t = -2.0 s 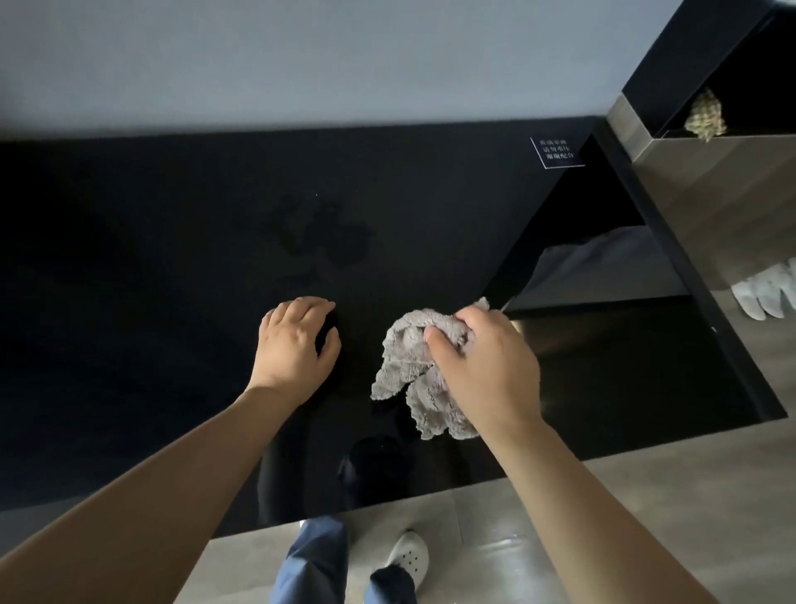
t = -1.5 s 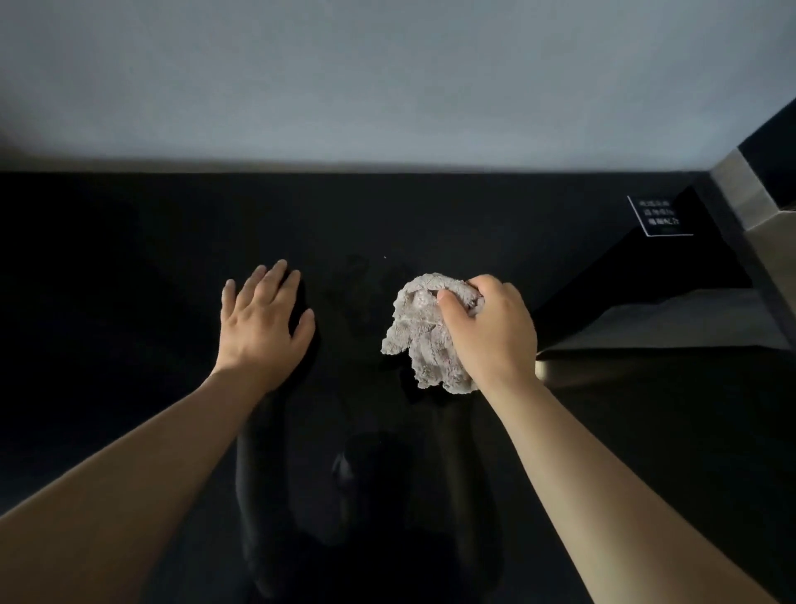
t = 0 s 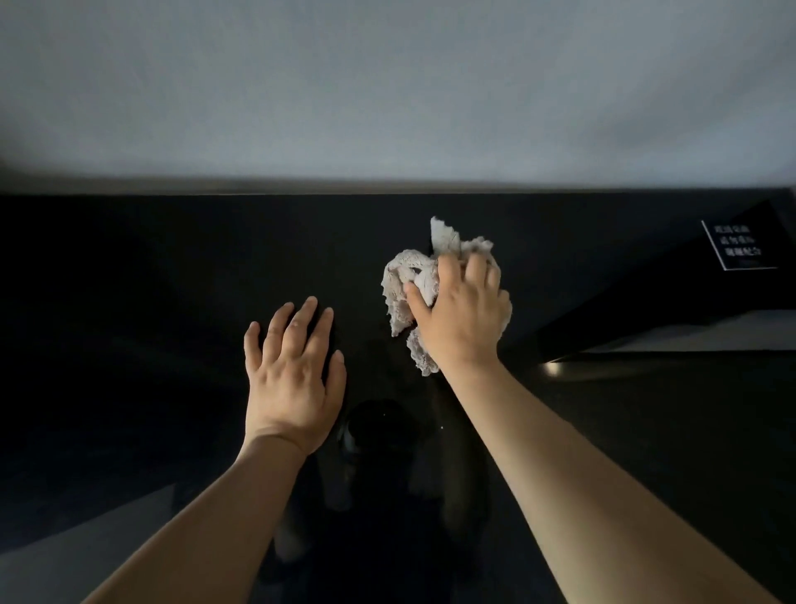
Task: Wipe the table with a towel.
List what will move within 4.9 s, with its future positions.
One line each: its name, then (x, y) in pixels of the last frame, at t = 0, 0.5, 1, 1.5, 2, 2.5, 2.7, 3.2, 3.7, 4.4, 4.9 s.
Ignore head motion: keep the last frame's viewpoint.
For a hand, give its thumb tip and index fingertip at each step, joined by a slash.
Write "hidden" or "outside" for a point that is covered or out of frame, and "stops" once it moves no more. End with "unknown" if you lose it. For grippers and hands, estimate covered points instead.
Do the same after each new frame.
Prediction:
gray towel: (435, 289) (482, 439) (454, 600) (471, 541) outside outside outside (406, 399) (394, 228) (346, 417) (369, 356)
left hand: (334, 353)/(322, 315) (337, 354)/(321, 313) (342, 471)/(334, 421) outside/(318, 561) outside/(318, 565) outside outside (207, 461)/(200, 402) (244, 348)/(227, 302) (237, 347)/(224, 302) (236, 344)/(222, 299)
right hand: (406, 287)/(442, 270) (468, 424)/(496, 413) outside/(453, 586) (436, 558)/(457, 533) outside outside outside (417, 382)/(412, 338) (388, 219)/(381, 175) (337, 395)/(356, 403) (349, 331)/(369, 329)

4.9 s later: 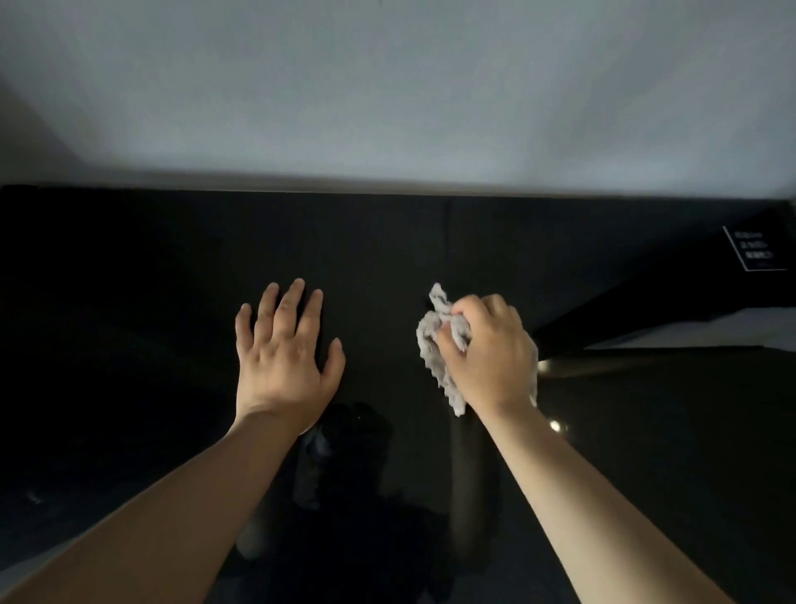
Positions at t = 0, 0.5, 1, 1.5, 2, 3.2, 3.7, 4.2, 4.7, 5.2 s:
gray towel: (460, 349) (485, 343) (486, 558) outside outside (437, 331) (407, 212) (389, 404) (394, 238) (371, 381)
left hand: (334, 338)/(309, 295) (331, 342)/(310, 297) (345, 421)/(328, 370) outside/(364, 530) outside/(362, 528) (277, 376)/(248, 336) (269, 371)/(246, 335) stops
right hand: (442, 325)/(457, 324) (479, 310)/(483, 309) (485, 524)/(490, 521) (499, 588)/(513, 596) outside (437, 289)/(439, 293) (398, 167)/(401, 178) (377, 366)/(382, 370) (371, 204)/(382, 199) (351, 344)/(369, 352)

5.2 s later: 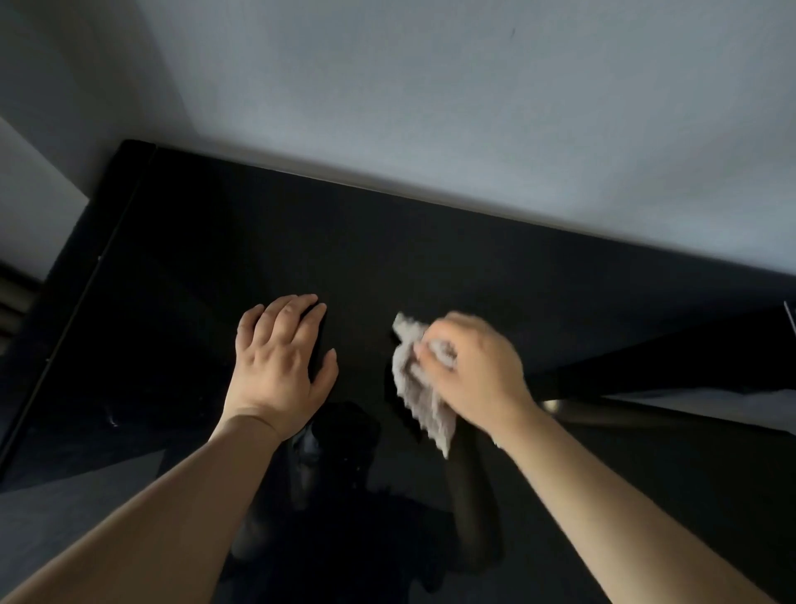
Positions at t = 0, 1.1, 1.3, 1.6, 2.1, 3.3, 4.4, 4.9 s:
gray towel: (429, 380) (463, 434) (432, 542) (501, 444) outside outside (435, 301) (409, 245)
left hand: (330, 349)/(313, 312) (330, 351)/(315, 310) (325, 370)/(315, 330) (305, 552)/(302, 490) (298, 584)/(291, 513) (293, 589)/(291, 524) (261, 352)/(254, 301) (257, 352)/(254, 308)
right hand: (418, 342)/(430, 353) (446, 396)/(452, 407) (431, 485)/(436, 494) (480, 407)/(487, 404) (495, 556)/(497, 557) outside (439, 255)/(440, 261) (388, 208)/(397, 213)

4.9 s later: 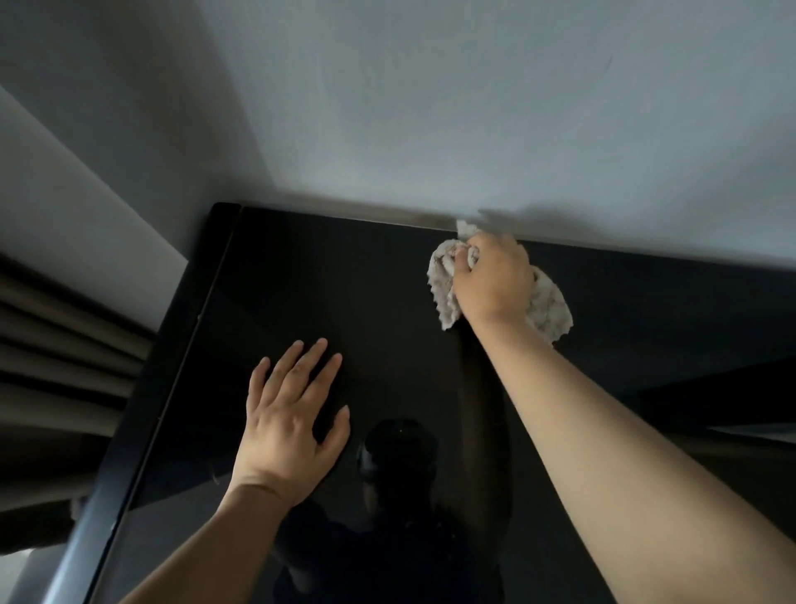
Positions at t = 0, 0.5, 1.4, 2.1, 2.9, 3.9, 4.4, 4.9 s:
gray towel: (485, 284) (488, 255) (482, 353) (476, 464) outside outside outside outside
left hand: (343, 407)/(335, 360) (345, 406)/(336, 360) (345, 405)/(334, 358) (342, 405)/(333, 356) outside/(293, 557) outside/(292, 555) outside/(288, 566) (263, 545)/(251, 460)
right hand: (463, 248)/(471, 252) (466, 218)/(471, 228) (449, 310)/(457, 315) (443, 416)/(449, 428) outside outside outside outside

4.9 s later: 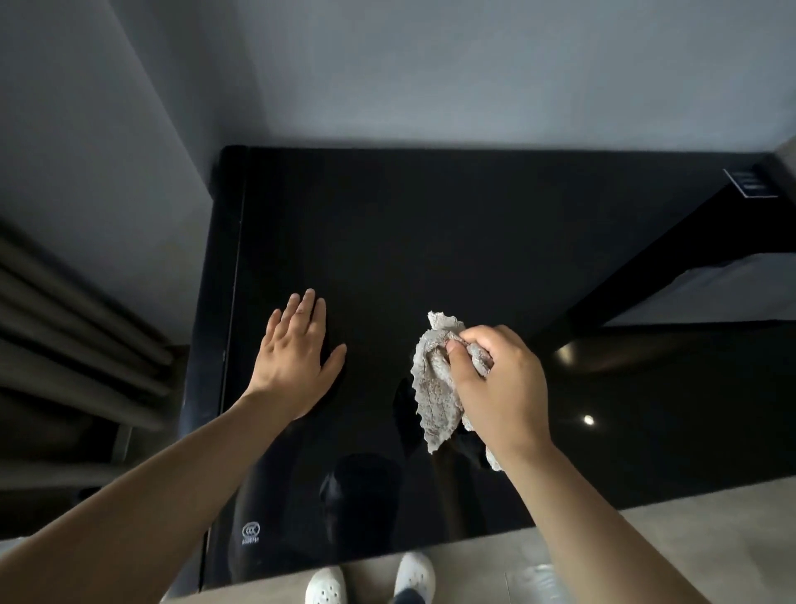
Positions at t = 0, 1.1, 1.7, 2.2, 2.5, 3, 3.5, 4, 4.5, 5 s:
gray towel: (450, 381) (424, 179) (404, 168) (419, 233) (416, 246) (424, 363) (420, 342) (414, 448) (405, 589) (384, 364)
left hand: (342, 341)/(318, 292) (346, 259)/(334, 237) (344, 257)/(332, 234) (343, 265)/(328, 244) (340, 303)/(316, 266) (315, 394)/(292, 344) (299, 411)/(284, 363) (299, 413)/(283, 362) (300, 417)/(283, 362) (252, 367)/(233, 326)
right hand: (455, 342)/(455, 346) (397, 149)/(404, 156) (375, 140)/(380, 140) (389, 207)/(395, 214) (382, 224)/(390, 228) (390, 335)/(397, 339) (385, 311)/(392, 312) (393, 413)/(400, 416) (375, 561)/(387, 569) (376, 320)/(382, 326)

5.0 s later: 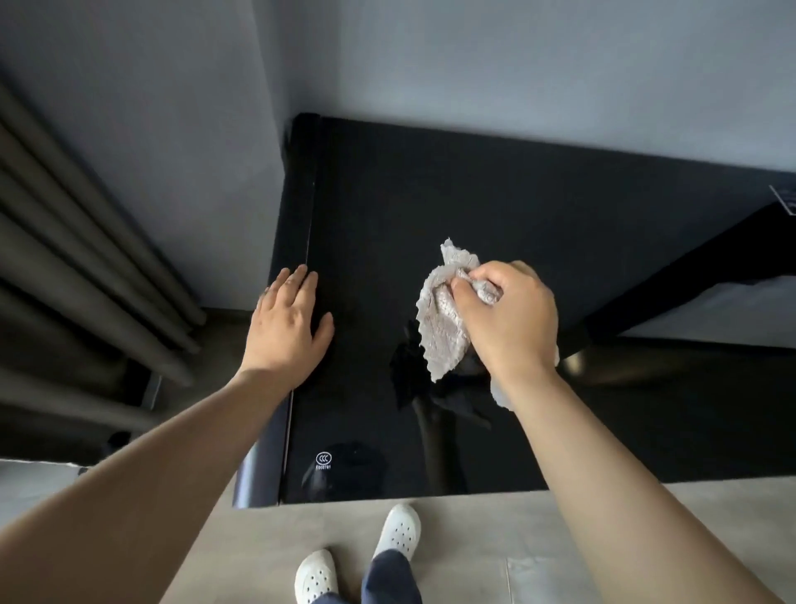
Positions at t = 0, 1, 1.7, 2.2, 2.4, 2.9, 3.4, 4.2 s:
gray towel: (463, 318) (430, 151) (398, 144) (410, 160) (444, 152) (400, 204) (447, 185) (419, 248)
left hand: (326, 315)/(308, 276) (321, 251)/(302, 226) (320, 251)/(302, 225) stops
right hand: (461, 276)/(464, 284) (410, 124)/(417, 126) (376, 111)/(380, 116) (402, 133)/(406, 136) (405, 142)/(426, 129) (387, 190)/(409, 206) (420, 166)/(442, 160) (397, 232)/(407, 230)

